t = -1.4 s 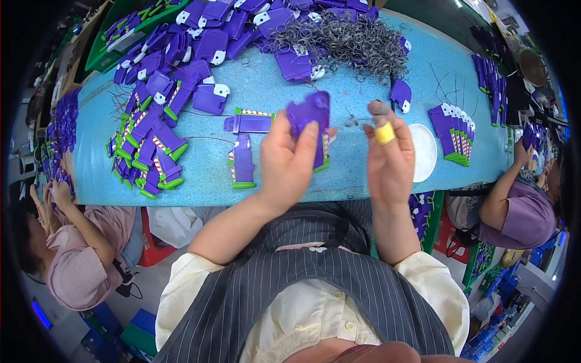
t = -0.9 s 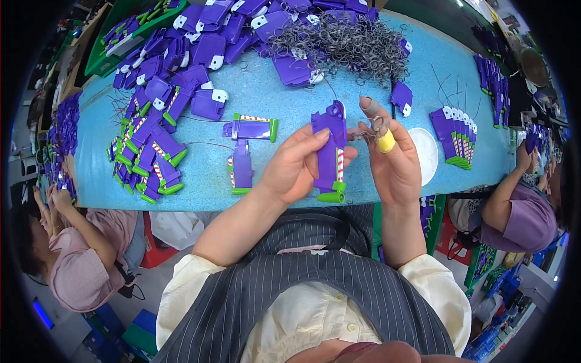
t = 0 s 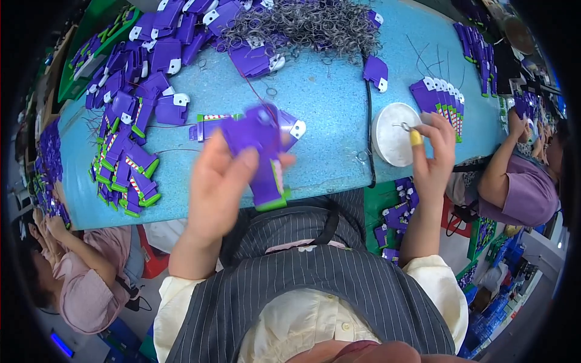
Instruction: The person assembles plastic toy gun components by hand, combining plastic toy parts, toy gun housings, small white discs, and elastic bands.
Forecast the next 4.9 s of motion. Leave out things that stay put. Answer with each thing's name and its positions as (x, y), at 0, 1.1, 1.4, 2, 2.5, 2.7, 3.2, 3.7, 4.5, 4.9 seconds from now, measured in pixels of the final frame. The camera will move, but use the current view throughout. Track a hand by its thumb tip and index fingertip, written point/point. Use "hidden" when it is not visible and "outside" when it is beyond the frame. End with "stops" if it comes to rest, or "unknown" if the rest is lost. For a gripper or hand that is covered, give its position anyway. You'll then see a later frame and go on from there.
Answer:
purple toy wing with green tip: (261, 159) (311, 242) (266, 218) (284, 236) (285, 226) (284, 227) (287, 197) (280, 191) (432, 106) (419, 117)
small metal torsion spring: (404, 127) (338, 238) (278, 186) hidden hidden hidden hidden hidden hidden hidden
purple cover with white corner: (289, 129) (289, 129) (282, 133) (295, 209) (296, 202) (294, 207) (270, 185) (264, 178) (424, 93) (411, 96)
purple cover with white corner: (172, 109) (172, 109) (172, 109) (172, 109) (172, 109) (172, 109) (172, 109) (172, 109) (176, 100) (257, 194)
left hand: (254, 148)/(262, 121) (299, 249)/(315, 230) (266, 219)/(274, 190) (289, 236)/(295, 200) (287, 217)/(298, 200) (287, 223)/(292, 204) (271, 197)/(272, 180) (266, 191)/(268, 177) (167, 122)/(173, 95) (246, 214)/(247, 180)
right hand: (420, 135)/(422, 130) (338, 231)/(339, 220) (294, 138)/(303, 118) (306, 207)/(294, 188) (306, 195)/(310, 164) (307, 204)/(314, 192) (309, 215)/(312, 195) (289, 200)/(292, 195) (423, 107)/(437, 95) (268, 220)/(248, 156)

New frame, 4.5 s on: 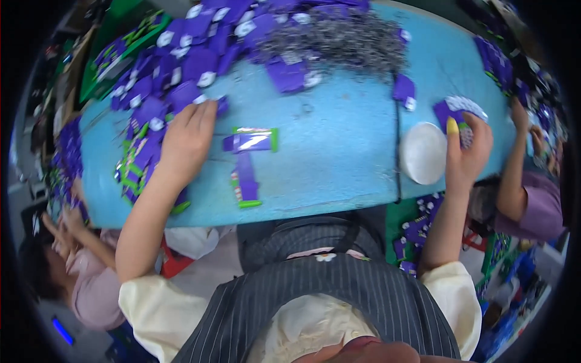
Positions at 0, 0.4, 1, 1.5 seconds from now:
purple toy wing with green tip: (457, 127) (446, 139) stops
purple cover with white corner: (212, 106) (292, 204) (302, 180) (310, 160)
purple toy wing with green tip: (174, 163) (174, 163) (195, 174) (253, 173)
left hand: (202, 127)/(210, 101) (280, 222)/(282, 190) (189, 174)/(195, 166) (236, 171)/(251, 150)
right hand: (449, 127)/(462, 115) (300, 229)/(287, 168) (283, 155)/(268, 118) (288, 202)/(288, 196)

